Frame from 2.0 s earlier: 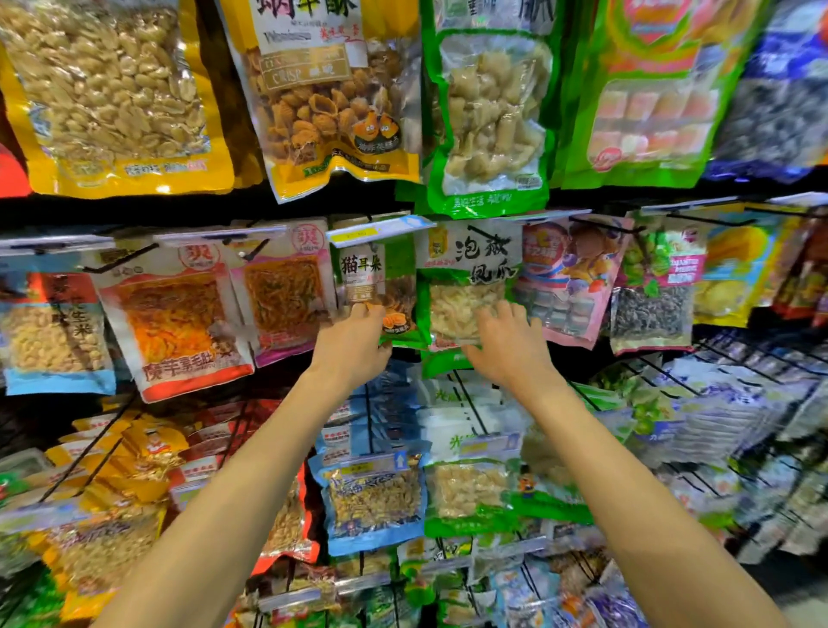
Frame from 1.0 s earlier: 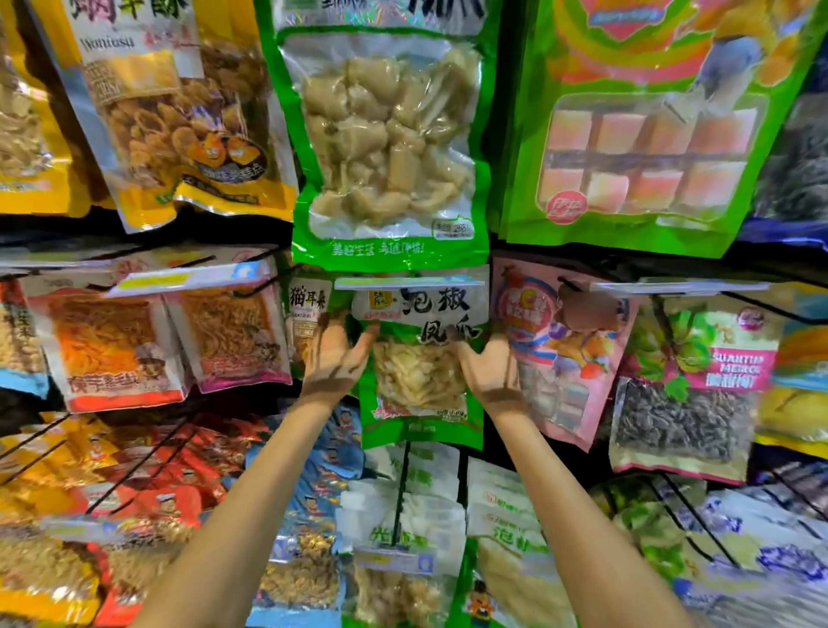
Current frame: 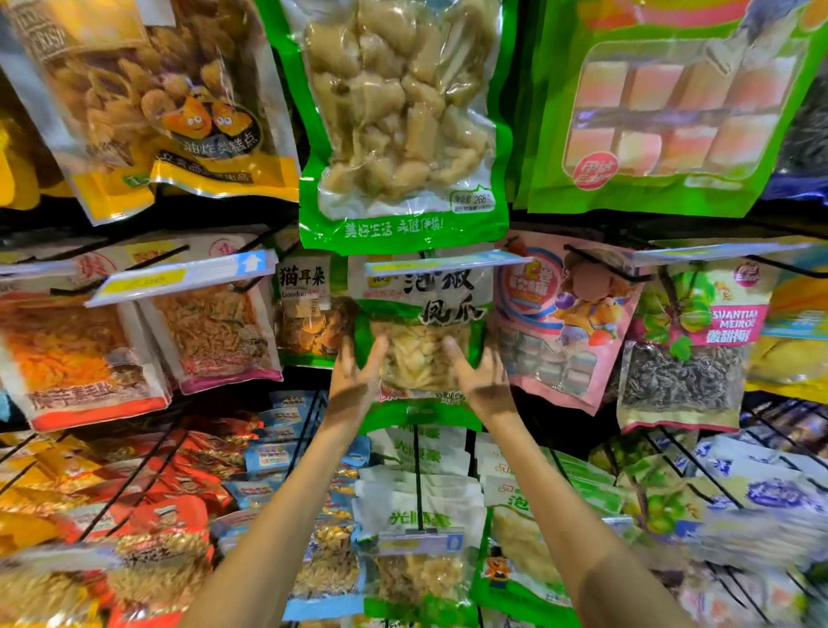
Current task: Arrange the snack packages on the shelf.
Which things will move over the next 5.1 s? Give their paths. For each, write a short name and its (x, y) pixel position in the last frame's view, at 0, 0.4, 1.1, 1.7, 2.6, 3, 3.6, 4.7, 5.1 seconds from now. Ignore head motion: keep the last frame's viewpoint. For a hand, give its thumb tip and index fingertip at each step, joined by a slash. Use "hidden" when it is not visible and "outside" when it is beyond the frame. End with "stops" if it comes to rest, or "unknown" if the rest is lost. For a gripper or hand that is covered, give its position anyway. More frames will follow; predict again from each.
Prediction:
pink soft candy packets: (564, 321) (564, 321) (564, 321) (564, 321) (563, 320) (550, 319) (544, 309) (563, 305) (565, 303)
left hand: (388, 334)/(358, 323) (391, 343)/(351, 338) (400, 363)/(352, 352) (468, 408)/(438, 383) (561, 318)/(510, 317) (524, 310)/(516, 316) (518, 330)/(513, 337) (549, 376)/(514, 350) (592, 421)/(554, 379)
right hand: (445, 340)/(476, 343) (445, 343)/(474, 358) (452, 365)/(483, 346) (573, 410)/(580, 365) (607, 316)/(620, 323) (598, 299)/(602, 324) (588, 318)/(590, 335) (613, 361)/(613, 355) (651, 428)/(638, 391)

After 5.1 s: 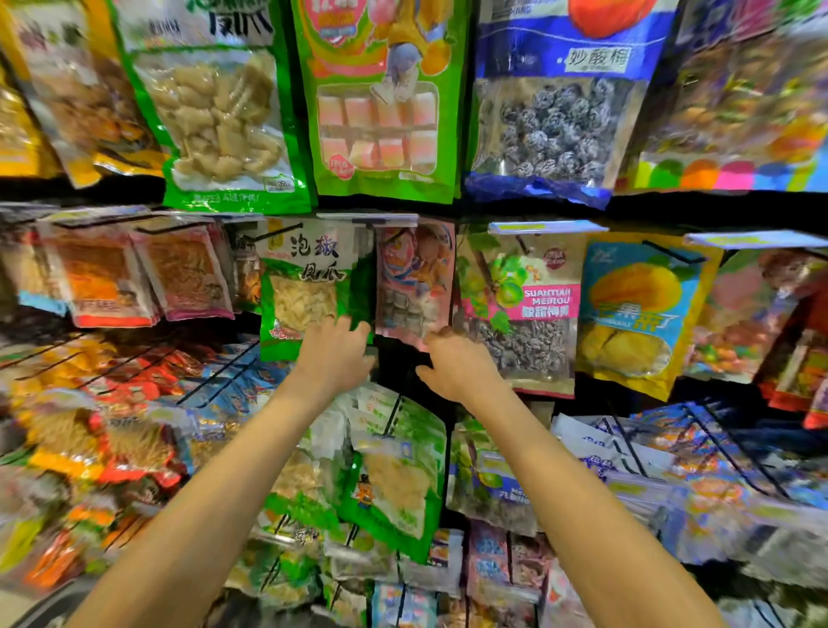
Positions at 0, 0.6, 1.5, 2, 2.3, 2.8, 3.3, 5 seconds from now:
Suantian Meirou dried plum packets: (520, 308) (520, 308) (504, 314) stops
yellow and blue dried mango packets: (637, 311) (637, 311) (637, 311) (637, 311) (637, 311) (637, 311) (637, 311) (616, 309)
left hand: (374, 353)/(363, 322) (446, 340)/(431, 323) (486, 251)/(475, 249) (485, 300)/(474, 339) (484, 306)/(465, 317) (487, 313)/(452, 320) (469, 337)/(446, 322) unknown
right hand: (420, 366)/(433, 342) (541, 352)/(559, 330) (542, 263)/(551, 296) (529, 317)/(548, 317) (525, 320)/(553, 318) (527, 321)/(546, 317) (560, 346)/(583, 336) (661, 306)/(664, 326)

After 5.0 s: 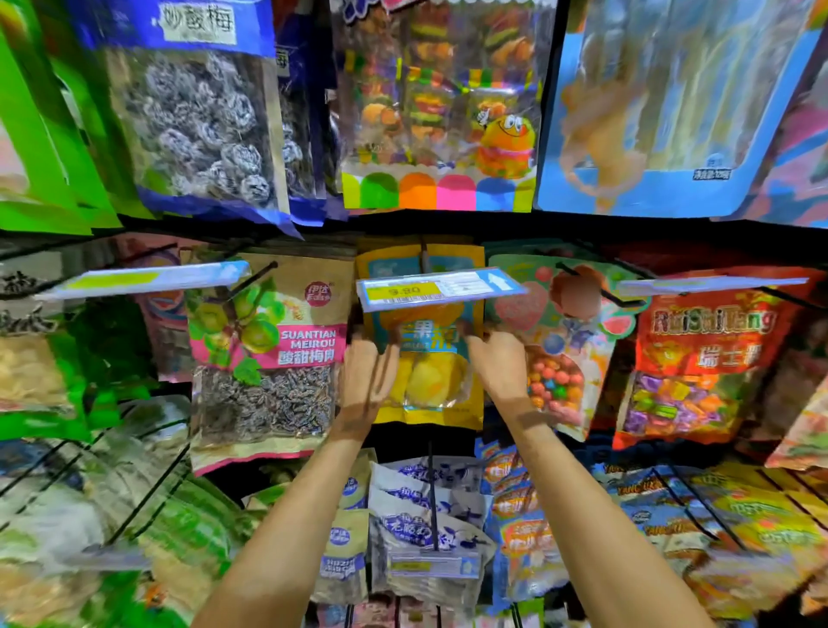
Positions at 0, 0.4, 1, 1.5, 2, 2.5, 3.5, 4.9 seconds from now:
colorful candy ball packets: (556, 343) (556, 343) (556, 343) (556, 343) (556, 343) (545, 340) (533, 333) (545, 337)
right hand: (465, 331)/(473, 352) (447, 360)/(466, 380) (453, 363)/(481, 382) (521, 426)/(539, 412) (621, 443)/(630, 396) (601, 354)/(620, 337) (577, 302)/(573, 339) (580, 399)/(591, 393)

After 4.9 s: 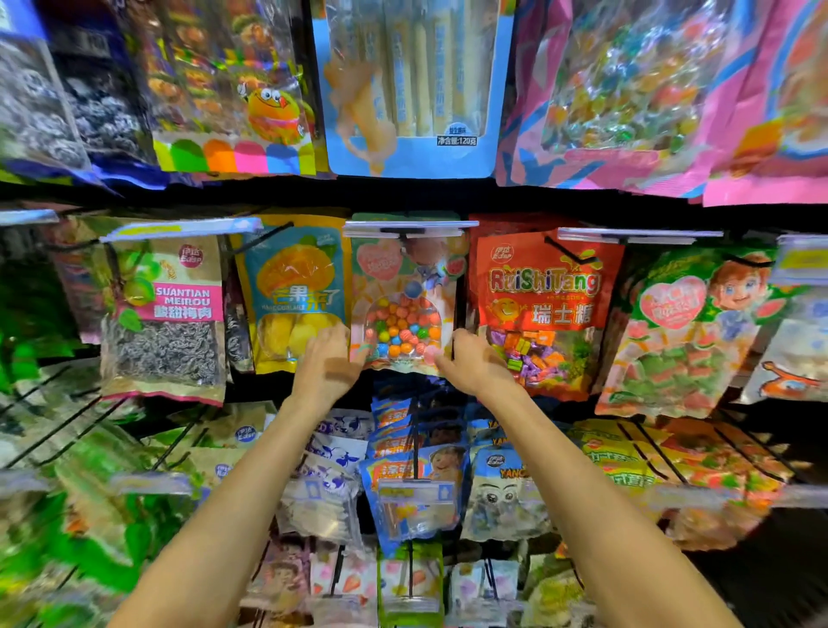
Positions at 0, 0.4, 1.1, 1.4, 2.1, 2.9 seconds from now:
red RuiShiTang candy packets: (541, 311) (541, 311) (535, 316) (530, 315) (528, 318) (522, 315)
left hand: (369, 342)/(350, 348) (389, 374)/(364, 361) (502, 343)/(474, 323) (507, 303)/(473, 295) (499, 286)/(484, 301) (504, 334)/(488, 343)
right hand: (434, 353)/(453, 350) (470, 384)/(471, 346) (589, 340)/(603, 312) (597, 319)/(625, 304) (575, 289)/(594, 333) (564, 340)/(575, 349)

